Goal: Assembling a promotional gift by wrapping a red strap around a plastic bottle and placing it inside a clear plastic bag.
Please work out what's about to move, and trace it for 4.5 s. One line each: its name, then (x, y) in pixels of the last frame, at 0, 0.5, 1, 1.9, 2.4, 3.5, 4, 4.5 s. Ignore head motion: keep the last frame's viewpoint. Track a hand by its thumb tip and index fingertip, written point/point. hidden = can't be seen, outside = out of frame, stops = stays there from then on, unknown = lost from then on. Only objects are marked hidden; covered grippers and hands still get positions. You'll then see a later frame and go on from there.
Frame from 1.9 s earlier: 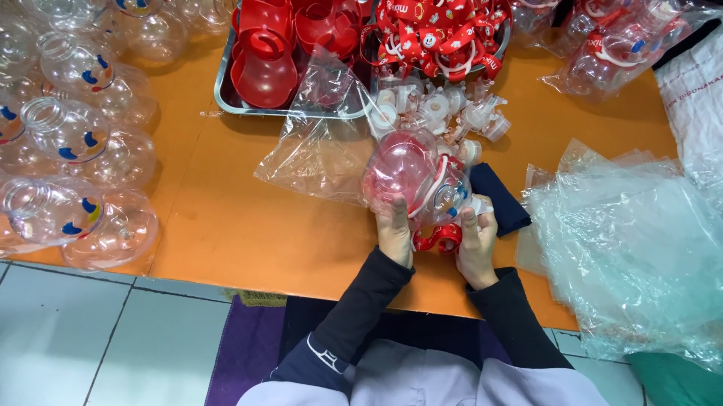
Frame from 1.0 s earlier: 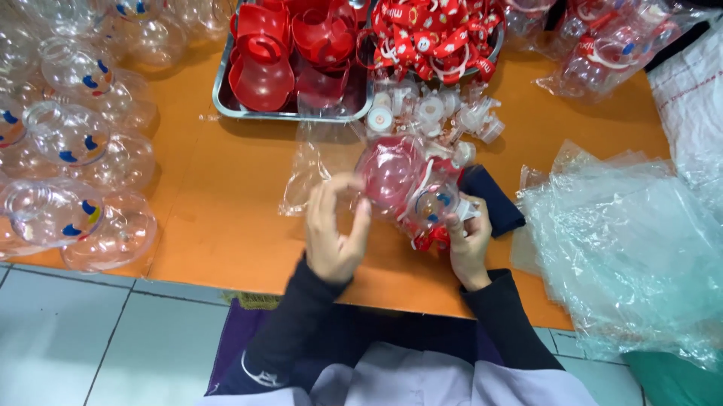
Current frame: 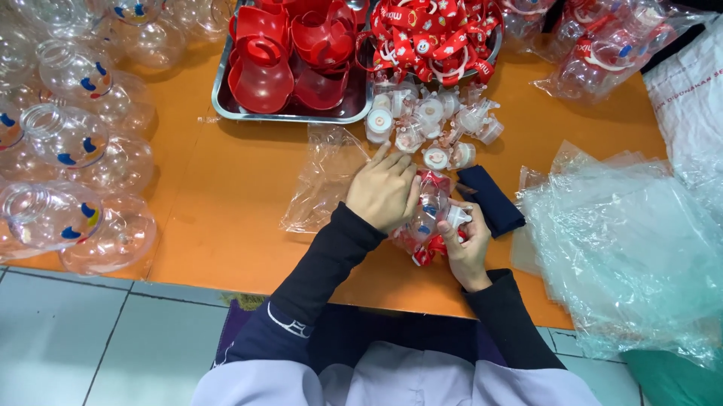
clear plastic bottle with white cap and red strap: (418, 208) (411, 204) (410, 199) (405, 201) (404, 200) (412, 203) (410, 211) (392, 202)
clear plastic bag: (345, 189) (346, 188) (358, 179) (357, 183) (362, 187) (381, 194) (375, 197) (366, 199)
left hand: (422, 179)/(415, 168) (433, 186)/(425, 173) (381, 246)/(389, 254) (386, 215)/(359, 179) (388, 215)/(377, 181) (412, 180)/(397, 148) (435, 196)/(429, 190) (458, 208)/(455, 201)
right hand: (441, 222)/(448, 205) (441, 224)/(448, 204) (462, 208)/(455, 208) (460, 212)/(451, 219) (459, 216)/(451, 221) (443, 223)/(446, 207) (438, 228)/(444, 209) (436, 222)/(442, 215)

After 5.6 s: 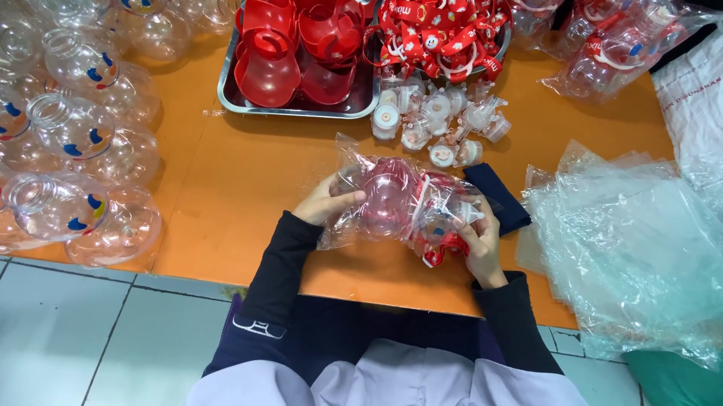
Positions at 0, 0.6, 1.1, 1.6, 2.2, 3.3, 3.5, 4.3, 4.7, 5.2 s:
clear plastic bottle with white cap and red strap: (413, 205) (409, 208) (414, 205) (417, 204) (419, 212) (425, 202) (421, 200) (425, 188) (432, 187) (430, 185)
clear plastic bag: (390, 201) (389, 208) (395, 199) (399, 200) (406, 207) (408, 197) (407, 196) (413, 185) stops
left hand: (358, 194)/(358, 165) (367, 209)/(376, 178) (367, 199)/(368, 176) (372, 198)/(352, 166) (413, 180)/(406, 167) (387, 236)/(338, 222) (401, 207)/(372, 179) (421, 208)/(413, 181) (374, 211)/(358, 195) (394, 217)/(384, 217)
right hand: (457, 219)/(458, 204) (461, 218)/(455, 203) (461, 219)/(460, 202) (462, 216)/(459, 200) (459, 217)/(459, 199) (476, 208)/(468, 196) (472, 210)/(461, 202) (474, 210)/(460, 216) (482, 209)/(469, 213) (475, 207)/(472, 193)

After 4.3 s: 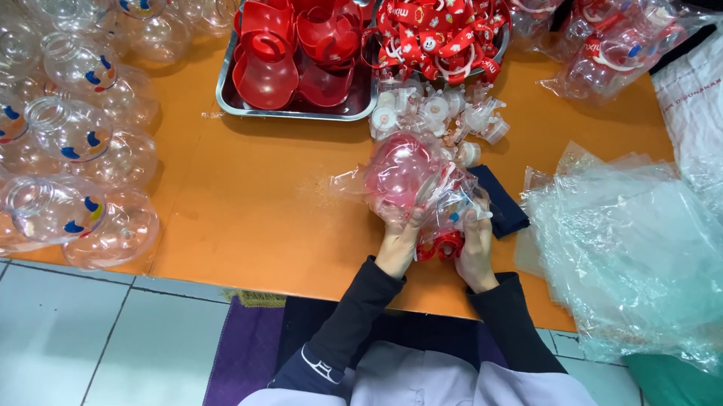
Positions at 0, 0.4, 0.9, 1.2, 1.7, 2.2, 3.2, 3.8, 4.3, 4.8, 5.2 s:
clear plastic bottle with white cap and red strap: (425, 189) (432, 188) (430, 186) (428, 190) (415, 198) (417, 199) (422, 208) (426, 207) (425, 199) (414, 196) (400, 196)
clear plastic bag: (413, 186) (420, 185) (418, 185) (415, 188) (404, 195) (406, 196) (412, 202) (416, 203) (408, 204) (409, 204) (400, 204)
left hand: (421, 209)/(413, 182) (374, 212)/(358, 196) (394, 218)/(384, 218) (397, 222)/(364, 199) (373, 200)/(365, 169) (380, 209)/(370, 173) (324, 214)/(334, 187) (373, 203)/(371, 171) (378, 214)/(356, 166) (401, 253)/(356, 161) (404, 245)/(369, 157)
right hand: (474, 211)/(460, 217) (482, 210)/(469, 214) (475, 209)/(472, 194) (476, 212)/(470, 208) (463, 222)/(460, 207) (468, 226)/(459, 203) (483, 215)/(469, 203) (476, 212)/(473, 192) (466, 192)/(467, 162) (416, 207)/(402, 153) (415, 209)/(379, 142)

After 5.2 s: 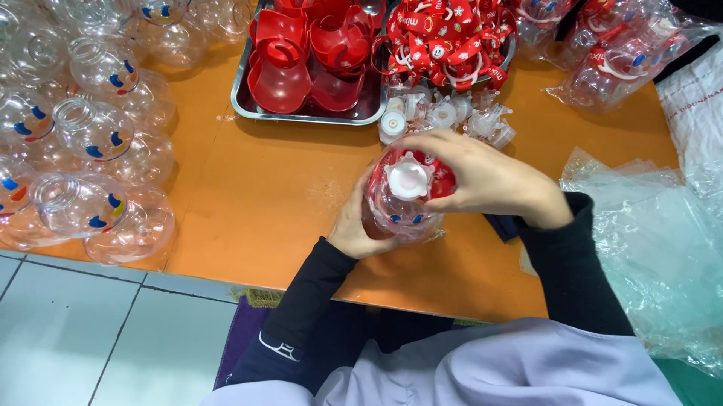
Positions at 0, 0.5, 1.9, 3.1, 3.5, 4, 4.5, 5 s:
clear plastic bag: (407, 204) (413, 201) (409, 186) (413, 184) (414, 181) (412, 188) (413, 188) (410, 199)
left hand: (410, 245)/(377, 159) (412, 243)/(379, 157) (383, 123)/(406, 105) (383, 124)/(407, 107) (383, 125)/(407, 107) (386, 125)/(410, 108) (383, 124)/(409, 108) (406, 241)/(382, 132)
right hand: (422, 208)/(388, 144) (426, 144)/(438, 131) (402, 155)/(398, 146) (428, 137)/(423, 135) (439, 133)/(435, 126) (385, 150)/(393, 162) (376, 149)/(402, 172) (405, 136)/(410, 169)

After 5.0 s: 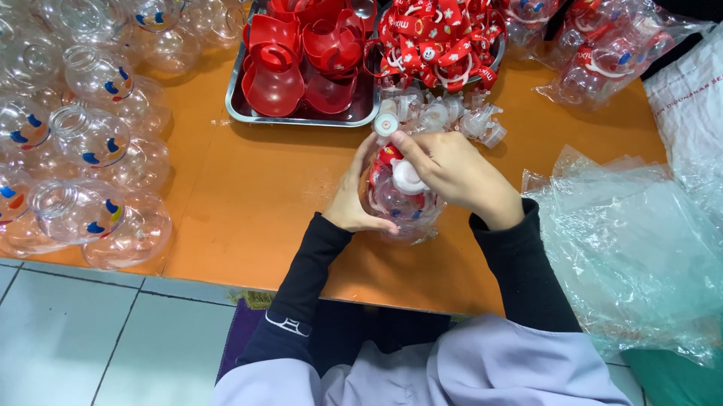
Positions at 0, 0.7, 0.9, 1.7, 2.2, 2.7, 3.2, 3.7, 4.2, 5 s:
clear plastic bottle with white cap and red strap: (403, 192) (404, 194) (403, 193) (403, 191) (402, 191) (401, 191) (404, 188) (405, 189) (402, 192) (374, 163)
clear plastic bag: (406, 196) (407, 199) (407, 197) (411, 185) (408, 181) (408, 171) (406, 164) (409, 166) (408, 155) (361, 122)
left hand: (402, 238)/(376, 131) (410, 228)/(385, 152) (409, 227)/(384, 149) (410, 230)/(364, 141) (419, 241)/(367, 137) (422, 240)/(372, 138) (358, 183)/(370, 145) (377, 149)/(377, 139) (389, 241)/(373, 159) (380, 201)/(356, 155)
right hand: (399, 134)/(404, 167) (373, 133)/(391, 174) (382, 132)/(409, 177) (436, 209)/(434, 180) (449, 200)/(447, 197) (466, 166)/(458, 152) (397, 235)/(436, 165) (394, 233)/(425, 177) (396, 242)/(419, 179) (426, 208)/(420, 196)

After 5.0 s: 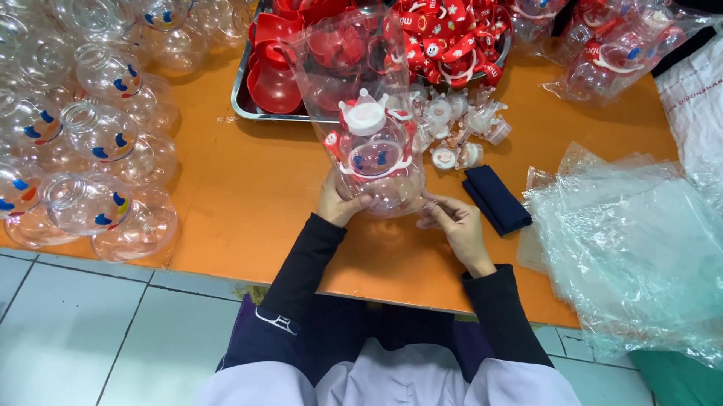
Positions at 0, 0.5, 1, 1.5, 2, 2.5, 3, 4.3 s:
clear plastic bottle with white cap and red strap: (376, 160) (394, 177) (427, 177) (437, 171) (453, 166) (435, 178) (421, 186) (418, 182)
clear plastic bag: (364, 118) (394, 134) (446, 141) (460, 138) (489, 129) (467, 140) (440, 150) (424, 159)
left hand: (382, 197)/(359, 152) (396, 221)/(370, 155) (384, 226)/(380, 184) (373, 207)/(376, 180) (365, 205)/(364, 173) (369, 206)/(372, 184) (357, 214)/(367, 169) (396, 121)/(395, 112)
right hand: (428, 205)/(423, 193) (418, 231)/(447, 170) (413, 218)/(448, 170) (434, 210)/(454, 172) (445, 206)/(473, 166) (427, 216)/(453, 176) (416, 227)/(447, 179) (483, 139)/(478, 133)

